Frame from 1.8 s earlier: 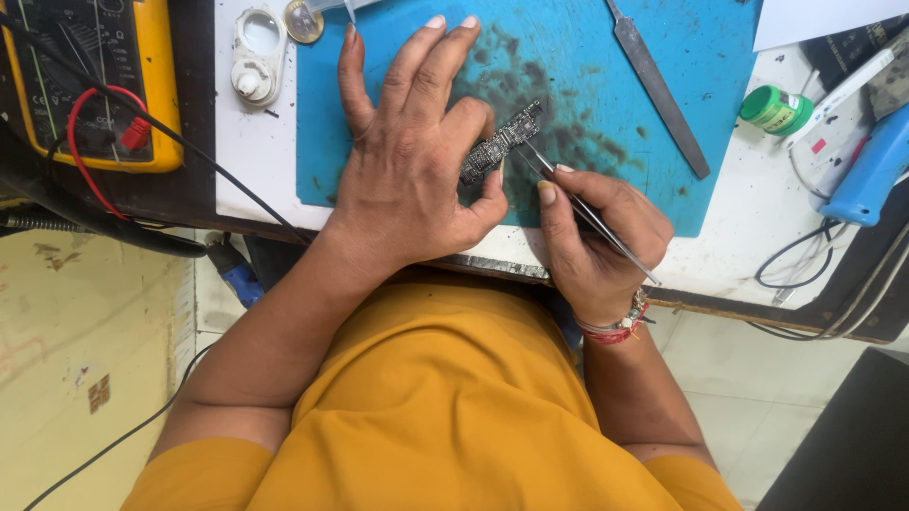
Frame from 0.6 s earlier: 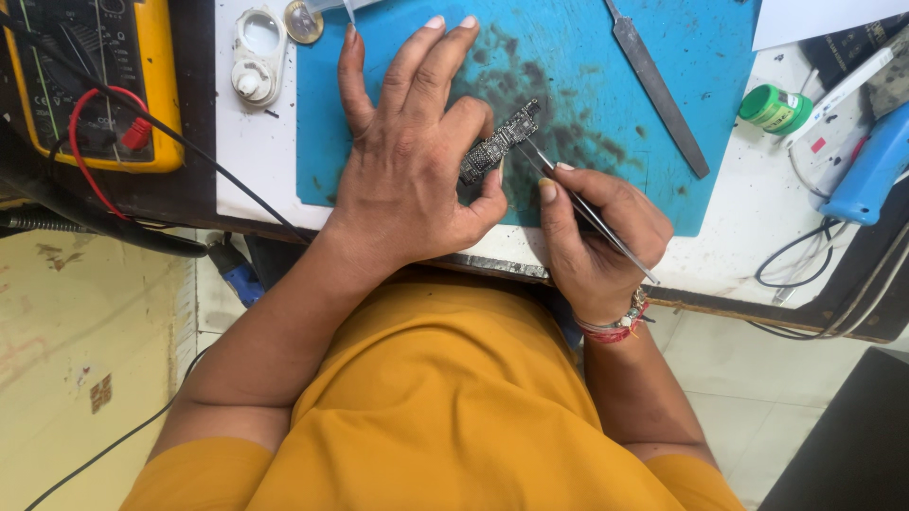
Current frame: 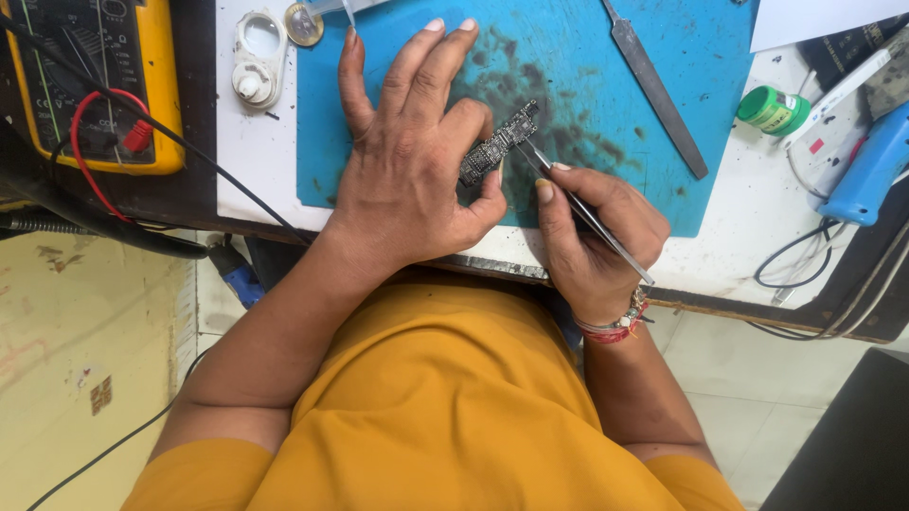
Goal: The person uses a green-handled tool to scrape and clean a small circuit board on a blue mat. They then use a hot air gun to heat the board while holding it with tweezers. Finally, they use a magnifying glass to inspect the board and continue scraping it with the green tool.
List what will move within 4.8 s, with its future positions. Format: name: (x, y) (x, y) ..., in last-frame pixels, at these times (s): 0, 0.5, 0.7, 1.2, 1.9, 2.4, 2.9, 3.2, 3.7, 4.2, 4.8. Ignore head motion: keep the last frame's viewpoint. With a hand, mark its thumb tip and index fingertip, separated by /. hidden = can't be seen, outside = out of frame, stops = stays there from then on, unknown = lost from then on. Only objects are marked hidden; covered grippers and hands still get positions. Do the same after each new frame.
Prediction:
small black circuit board: (500, 142) (500, 142) (500, 141) (522, 159) (505, 148) stops
metal tweezers: (585, 213) (584, 213) (583, 212) (587, 191) (595, 204) (588, 202) (577, 200) stops
left hand: (487, 171)/(465, 146) (490, 173)/(466, 145) (490, 173)/(465, 144) (489, 203)/(479, 188) (519, 191)/(482, 101) (505, 181)/(478, 123) stops
right hand: (546, 180)/(561, 170) (543, 181)/(558, 171) (544, 181)/(558, 171) (558, 174)/(571, 138) (570, 182)/(588, 168) (558, 178)/(573, 170) (547, 177)/(564, 170) stops

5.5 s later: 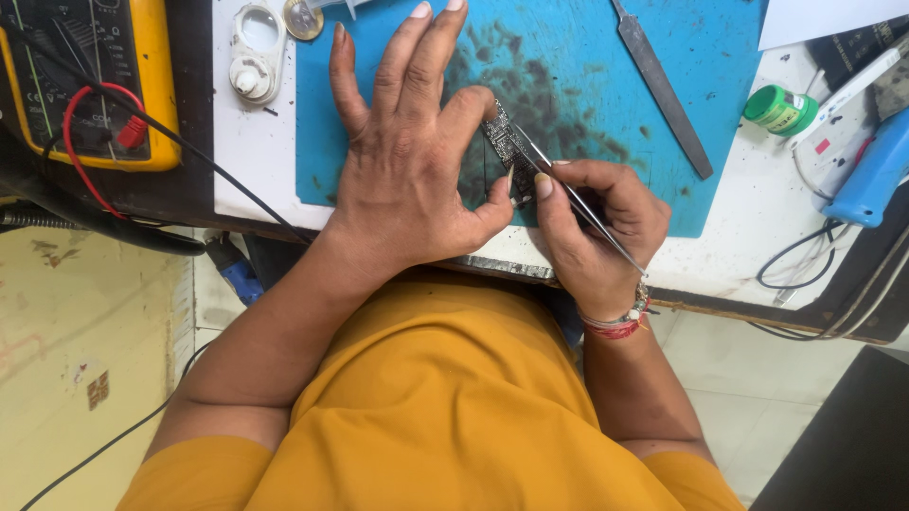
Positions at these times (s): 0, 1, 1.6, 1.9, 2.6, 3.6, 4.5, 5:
small black circuit board: (507, 149) (510, 149) (517, 178) stops
white magnifying loupe: (256, 53) (256, 53) (256, 53) (231, 58) (477, 149) (490, 151) stops
left hand: (506, 176)/(478, 122) (496, 159)/(478, 104) (243, 122)/(202, 81) (255, 131)/(214, 79) (482, 174)/(458, 119) (497, 176)/(483, 123) stops

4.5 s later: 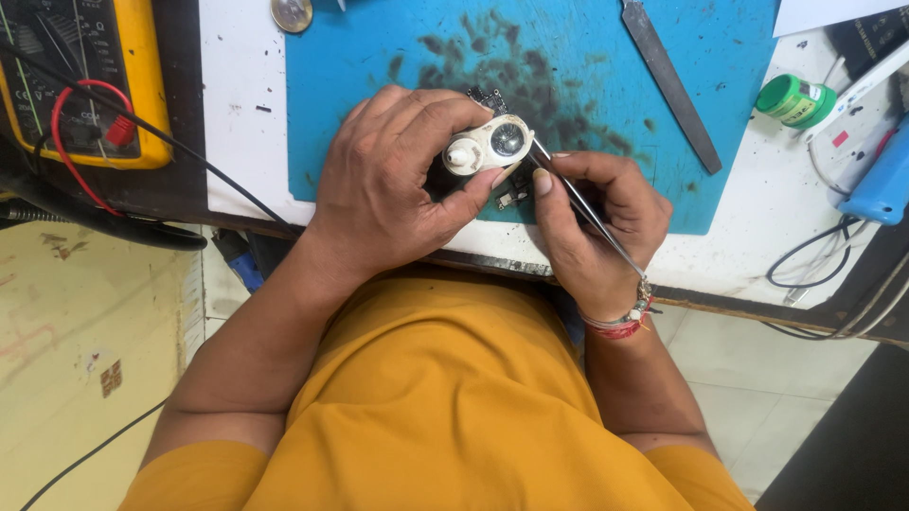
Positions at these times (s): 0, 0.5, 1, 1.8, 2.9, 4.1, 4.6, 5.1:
small black circuit board: (514, 177) (514, 177) (514, 177) (514, 177) (514, 177) (541, 123) stops
metal tweezers: (579, 203) (581, 207) (581, 206) (578, 207) (671, 108) stops
white magnifying loupe: (489, 146) (489, 147) (488, 149) (487, 149) (468, 135) (430, 110) (429, 114) hidden
left hand: (497, 172)/(482, 120) (499, 172)/(481, 120) (499, 173)/(480, 122) (498, 174)/(479, 123) (484, 159)/(458, 116) (448, 155)/(409, 86) (449, 154)/(413, 83) (535, 187)/(495, 82)
right hand: (546, 172)/(563, 165) (547, 177)/(563, 169) (546, 177)/(563, 168) (546, 176)/(562, 168) (584, 168)/(633, 124) (543, 169)/(576, 114) unknown

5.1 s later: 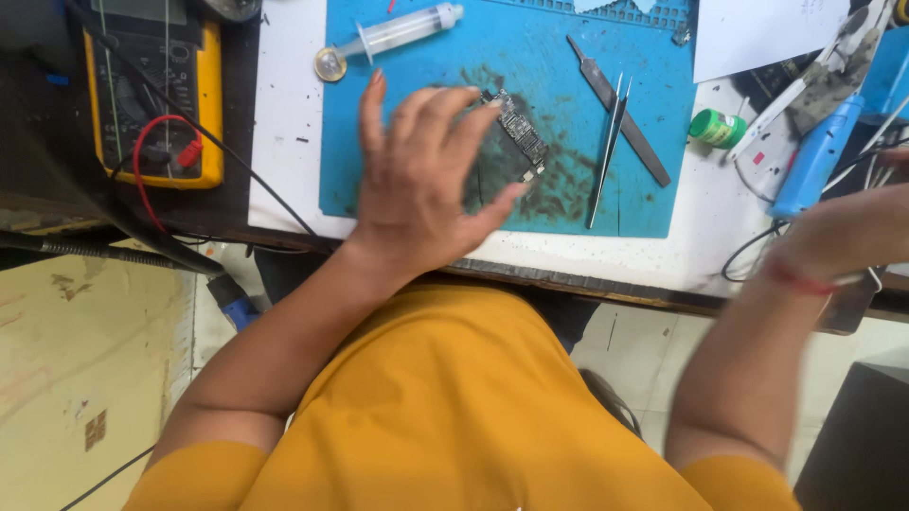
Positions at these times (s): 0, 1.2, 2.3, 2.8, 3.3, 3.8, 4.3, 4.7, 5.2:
small black circuit board: (520, 133) (486, 136) stops
green-handled soldering tool: hidden (586, 172) (575, 177) (575, 178) (571, 178) stops
left hand: (519, 191)/(484, 106) (490, 190)/(456, 121) stops
right hand: outside (540, 153)/(554, 141) (534, 155)/(541, 151) stops

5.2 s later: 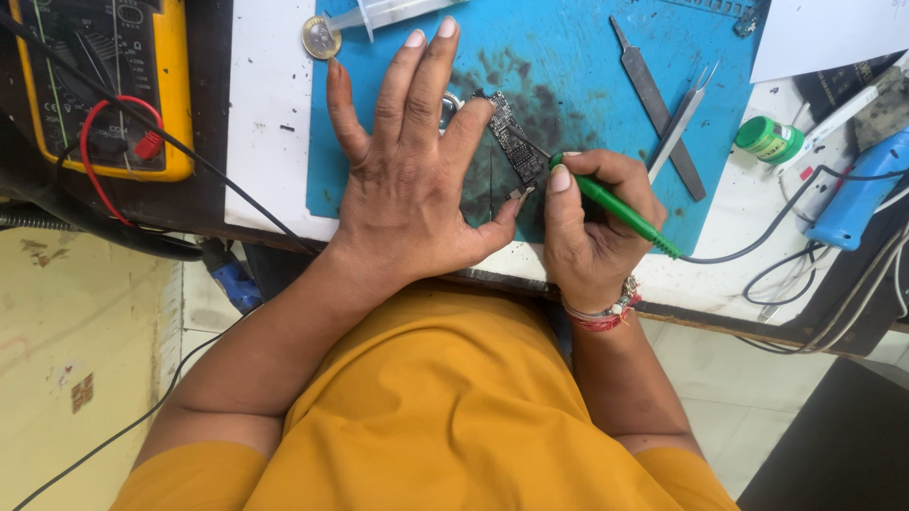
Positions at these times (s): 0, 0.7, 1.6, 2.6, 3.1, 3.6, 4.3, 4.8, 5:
green-handled soldering tool: (604, 197) (602, 198) (599, 201) (595, 202) (649, 174) (684, 223) (634, 225) (612, 226) (608, 224)
left hand: (515, 198)/(479, 118) (516, 198)/(479, 119) (515, 199)/(480, 118) (515, 197)/(480, 114) (525, 210)/(473, 127) (507, 209)/(470, 149) (487, 183)/(481, 152) stops
right hand: (564, 167)/(574, 160) (564, 169)/(573, 161) (558, 171)/(569, 163) (553, 172)/(562, 164) (621, 143)/(627, 140) (633, 202)/(633, 212) (604, 198)/(613, 195) (581, 199)/(596, 197) (578, 199)/(593, 197)

